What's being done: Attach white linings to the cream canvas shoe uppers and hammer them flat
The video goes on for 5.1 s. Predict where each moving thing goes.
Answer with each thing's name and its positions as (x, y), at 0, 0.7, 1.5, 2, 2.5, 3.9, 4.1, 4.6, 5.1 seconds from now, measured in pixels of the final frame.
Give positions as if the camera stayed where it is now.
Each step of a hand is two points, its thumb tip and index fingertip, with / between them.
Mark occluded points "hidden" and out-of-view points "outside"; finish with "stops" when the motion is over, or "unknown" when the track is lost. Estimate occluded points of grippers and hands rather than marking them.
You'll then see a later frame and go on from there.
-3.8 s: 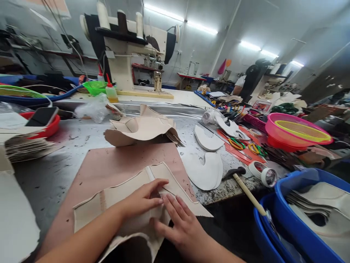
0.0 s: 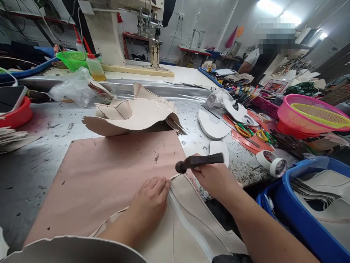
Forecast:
wooden-handled hammer: (205, 164) (191, 173) (199, 176) (191, 176) (186, 179) (182, 176) (182, 174) (186, 182) (181, 186)
cream canvas shoe upper: (164, 230) (164, 234) (163, 234) (160, 237) (158, 236) (155, 241) (155, 241) (153, 243) (150, 245)
left hand: (163, 192)/(172, 183) (163, 188)/(169, 184) (161, 186)/(164, 192) (158, 188)/(161, 192) (156, 188)/(159, 191) (152, 193)/(157, 200) (151, 193)/(155, 200) (150, 193)/(153, 203) (147, 197)/(149, 202)
right hand: (193, 168)/(189, 169) (188, 173)/(182, 172) (191, 172)/(185, 172) (186, 175)/(179, 174) (185, 178)/(178, 177) (178, 178)/(171, 181) (176, 177)/(169, 179) (179, 182)/(172, 184) (178, 186)/(171, 187)

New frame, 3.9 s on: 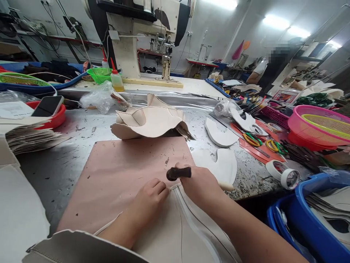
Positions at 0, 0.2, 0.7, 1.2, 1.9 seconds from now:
wooden-handled hammer: (191, 178) (191, 175) (194, 183) (189, 186) (188, 182)
cream canvas shoe upper: (167, 232) (167, 233) (165, 234) (162, 237) (155, 241)
left hand: (164, 189)/(168, 197) (163, 190)/(167, 197) (162, 190)/(164, 199) (159, 193)/(161, 198) (138, 205)/(144, 205)
right hand: (188, 178)/(182, 180) (187, 176)/(180, 178) (189, 181)/(182, 183) (188, 185)/(181, 186) (183, 184)/(175, 184)

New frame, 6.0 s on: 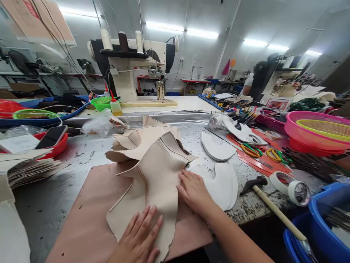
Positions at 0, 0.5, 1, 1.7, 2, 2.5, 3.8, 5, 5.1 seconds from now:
cream canvas shoe upper: (152, 187) (151, 178) (153, 175) (143, 181) (143, 181) (143, 181) (138, 191) (140, 192) (142, 186)
white U-shaped lining: (220, 188) (211, 182) (212, 181) (219, 175) (224, 171) (149, 205) (152, 229) (158, 229) (154, 231)
left hand: (155, 242)/(164, 218) (160, 247)/(169, 220) (186, 229)/(185, 206) (221, 232)/(211, 194) (225, 199)/(225, 194) (143, 204)/(144, 190) outside/(167, 230) (158, 252)/(148, 208) (154, 235)/(146, 202)
right hand: (178, 183)/(177, 173) (213, 204)/(208, 194) (214, 200)/(213, 199) unknown

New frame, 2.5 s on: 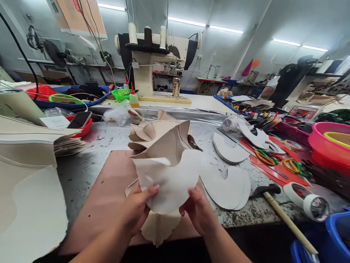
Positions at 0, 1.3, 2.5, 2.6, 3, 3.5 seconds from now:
cream canvas shoe upper: (164, 157) (157, 173) (157, 175) (160, 170) (161, 172) (159, 176)
white U-shaped lining: (168, 184) (163, 209) (165, 212) (162, 214) (163, 211) (167, 211)
left hand: (160, 184)/(159, 174) outside/(176, 212) (166, 230)/(159, 192) (163, 215)/(157, 186) (161, 232)/(154, 181) (153, 255)/(156, 198)
right hand: (189, 189)/(175, 186) (174, 184)/(172, 178) (173, 182)/(165, 174) (168, 194)/(164, 181) (166, 204)/(166, 186) (164, 246)/(161, 253)

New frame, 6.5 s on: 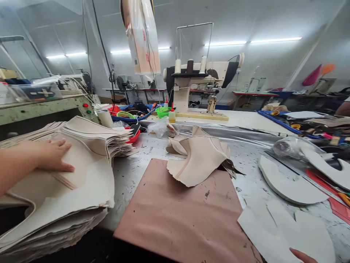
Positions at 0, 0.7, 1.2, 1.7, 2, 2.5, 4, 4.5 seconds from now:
cream canvas shoe upper: (198, 161) (203, 171) (210, 186) (210, 186) (210, 186) (210, 186) (210, 186) (208, 183)
white U-shaped lining: (287, 237) (287, 237) (284, 216) (282, 211) (281, 209) (314, 188) (214, 220) (212, 219)

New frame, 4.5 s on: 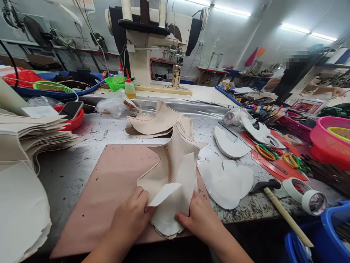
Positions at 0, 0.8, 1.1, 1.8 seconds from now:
white U-shaped lining: (172, 201) (178, 193) (177, 193) (170, 203)
left hand: (150, 204)/(150, 210) outside/(187, 210) outside/(186, 209) (159, 186)/(162, 174)
right hand: (180, 212)/(177, 193) (192, 168)/(194, 169) (190, 172)/(185, 163) (172, 186)/(175, 172)

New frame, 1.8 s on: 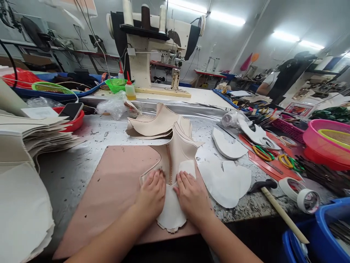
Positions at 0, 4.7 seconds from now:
cream canvas shoe upper: (172, 167) outside
white U-shaped lining: (172, 203) outside
left hand: (161, 187)/(163, 175) (145, 138)/(145, 132)

